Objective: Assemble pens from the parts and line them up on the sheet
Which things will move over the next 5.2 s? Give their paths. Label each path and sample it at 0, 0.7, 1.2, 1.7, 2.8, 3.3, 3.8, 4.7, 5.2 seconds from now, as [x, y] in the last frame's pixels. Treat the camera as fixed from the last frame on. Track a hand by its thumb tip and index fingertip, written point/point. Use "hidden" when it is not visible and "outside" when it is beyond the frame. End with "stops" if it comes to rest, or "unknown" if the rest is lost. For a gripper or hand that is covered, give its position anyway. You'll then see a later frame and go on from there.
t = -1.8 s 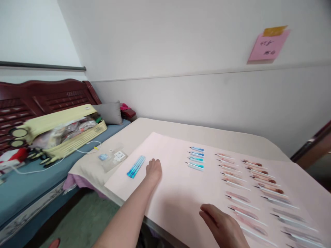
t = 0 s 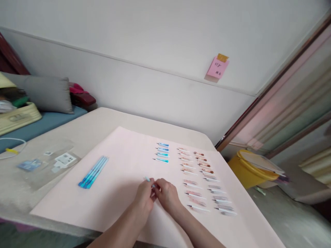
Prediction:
light blue pen front section: [149, 181] [146, 177] [144, 176] [142, 170] [148, 176] [140, 168] [137, 165] stops
white pen refill: [161, 161] [158, 163] [160, 169] [156, 180] hidden [151, 174] [149, 171] stops
blue gradient pen barrel: [164, 160] [164, 160] [164, 160] [164, 160] [164, 160] [162, 159] [160, 161] [159, 160] [164, 175]
left hand: [156, 180]/[154, 179] [149, 171]/[148, 171] [147, 171]/[145, 171] [144, 165]/[143, 166] [153, 172]/[150, 173] [142, 164]/[141, 165] [138, 162]/[137, 162] stops
right hand: [157, 186]/[156, 189] [162, 170]/[161, 164] [166, 173]/[164, 174] [166, 187]/[164, 190] [157, 181]/[159, 186] [166, 162]/[164, 162] [165, 164]/[162, 163] [160, 160]/[158, 161] [164, 176]/[162, 178]

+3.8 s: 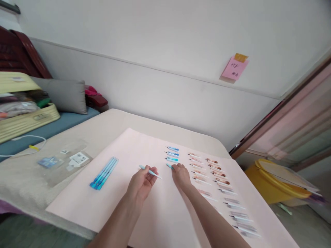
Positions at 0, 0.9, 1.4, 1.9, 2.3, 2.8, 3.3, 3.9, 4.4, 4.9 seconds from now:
light blue pen front section: [148, 170] [147, 170] [148, 171] [150, 172] [151, 175] [167, 201] [179, 208] [179, 202] [177, 200] [176, 199]
white pen refill: [159, 177] [158, 176] [158, 177] [160, 179] [160, 182] [171, 222] [185, 238] [183, 234] [180, 233] [179, 233]
blue gradient pen barrel: [170, 166] [168, 165] [175, 182] [179, 174] [173, 173] [201, 211] [203, 208] [190, 205] [188, 206] [189, 209]
left hand: [149, 166]/[148, 166] [148, 165]/[147, 166] [148, 166]/[147, 166] [150, 168]/[149, 167] [151, 170]/[150, 170] [173, 194]/[171, 194] [187, 202]/[186, 204] [190, 201]/[186, 205] [189, 201]/[183, 205] [188, 201]/[182, 203]
right hand: [175, 170]/[173, 169] [170, 166]/[168, 166] [175, 183]/[173, 185] [175, 174]/[177, 177] [171, 176]/[172, 178] [191, 205]/[193, 207] [192, 203]/[191, 206] [190, 209]/[185, 195] [191, 208]/[184, 205] [191, 211]/[183, 210]

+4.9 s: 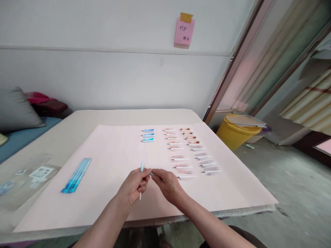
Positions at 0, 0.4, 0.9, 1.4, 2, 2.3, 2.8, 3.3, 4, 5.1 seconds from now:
light blue pen front section: [142, 172] [131, 167] [133, 167] [143, 167] [146, 165] [148, 168] [146, 165] stops
white pen refill: [140, 196] [137, 179] [141, 178] hidden hidden hidden hidden hidden hidden hidden
blue gradient pen barrel: [152, 174] [149, 179] [146, 181] [152, 176] [159, 182] [160, 186] [153, 172] [155, 171] [162, 182] [163, 185]
left hand: [152, 169]/[148, 173] [129, 155]/[132, 161] [129, 155]/[135, 161] [141, 159]/[150, 164] [145, 159]/[154, 164] [148, 163]/[156, 168] [149, 165]/[150, 171] [149, 165]/[153, 167] [151, 166]/[156, 169] [154, 168]/[157, 169]
right hand: [154, 175]/[149, 177] [150, 180]/[147, 185] [148, 184]/[147, 190] [153, 179]/[153, 184] [157, 171]/[155, 176] [156, 172]/[153, 178] [155, 173]/[156, 183] [155, 171]/[154, 179] [158, 169]/[153, 180] [157, 172]/[156, 180]

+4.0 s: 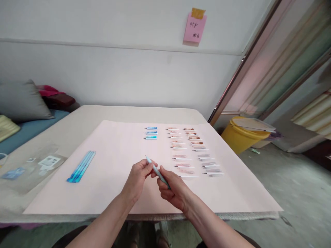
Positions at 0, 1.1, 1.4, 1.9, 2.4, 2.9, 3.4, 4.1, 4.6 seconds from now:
light blue pen front section: [151, 163] [151, 161] [152, 162] [151, 162] [151, 162] [140, 158] [118, 160] [92, 161] [92, 161]
blue gradient pen barrel: [163, 179] [165, 182] [164, 180] [163, 181] [164, 184] [151, 175] [123, 176] [83, 177] [83, 177]
left hand: [154, 162]/[158, 166] [157, 164]/[159, 166] [156, 164]/[158, 163] [156, 165]/[159, 165] [155, 163]/[158, 164] [142, 156]/[143, 161] [101, 161]/[102, 160] [120, 162]/[110, 155] [116, 161]/[107, 154]
right hand: [160, 166]/[155, 176] [159, 169]/[158, 177] [160, 169]/[157, 176] [159, 169]/[158, 177] [162, 165]/[156, 174] [157, 175]/[156, 177] [157, 174]/[158, 174] [156, 175]/[157, 175] [155, 176]/[155, 177]

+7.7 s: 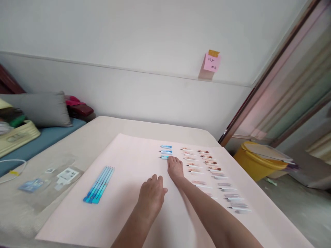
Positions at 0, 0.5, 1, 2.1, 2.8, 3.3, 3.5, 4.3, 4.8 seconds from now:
light blue pen front section: [165, 158] [165, 160] [164, 166] [155, 177] [154, 175] [155, 178] [160, 180] [176, 194] [156, 176]
white pen refill: [164, 160] [164, 160] [164, 160] [167, 158] [175, 182] [182, 200] [185, 201] [194, 209] [170, 185]
left hand: [163, 188]/[162, 186] [163, 188]/[162, 187] [166, 179]/[165, 173] [154, 172]/[155, 172] [153, 172]/[152, 172] [155, 176]/[155, 175] [160, 177]/[161, 177] [181, 191]/[181, 196] [158, 175]/[157, 176]
right hand: [171, 162]/[169, 159] [171, 163]/[169, 157] [170, 169]/[168, 172] [174, 161]/[173, 156] [184, 190]/[185, 195] [192, 210]/[190, 215] [193, 209]/[192, 215] [189, 207]/[192, 211] [182, 173]/[181, 176]

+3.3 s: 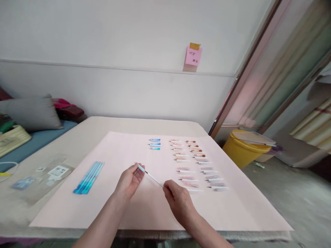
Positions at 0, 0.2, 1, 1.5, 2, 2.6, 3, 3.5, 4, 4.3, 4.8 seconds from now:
light blue pen front section: [141, 167] [145, 168] [156, 176] [135, 163] [125, 158] [129, 161] [139, 167] [146, 167] [151, 170] stops
white pen refill: [155, 179] [158, 180] [165, 186] [148, 169] [140, 163] [144, 166] [151, 175] [155, 175] hidden hidden hidden
blue gradient pen barrel: [156, 148] [156, 148] [156, 148] [156, 148] [153, 149] [159, 171] [160, 181] [160, 182] [161, 183] [163, 184] [160, 182]
left hand: [138, 164]/[138, 164] [142, 164]/[142, 165] [156, 173]/[157, 177] [139, 163]/[138, 164] [132, 158]/[131, 159] [133, 159]/[132, 160] [142, 163]/[141, 165] [146, 164]/[145, 167] [152, 168]/[153, 171] stops
right hand: [166, 188]/[164, 193] [167, 187]/[166, 193] [165, 187]/[168, 189] [163, 160]/[163, 163] [155, 150]/[153, 150] [161, 174]/[159, 174] [165, 184]/[162, 186] [166, 185]/[162, 186] [166, 185]/[163, 189] [164, 187]/[163, 186] [163, 184]/[163, 191]

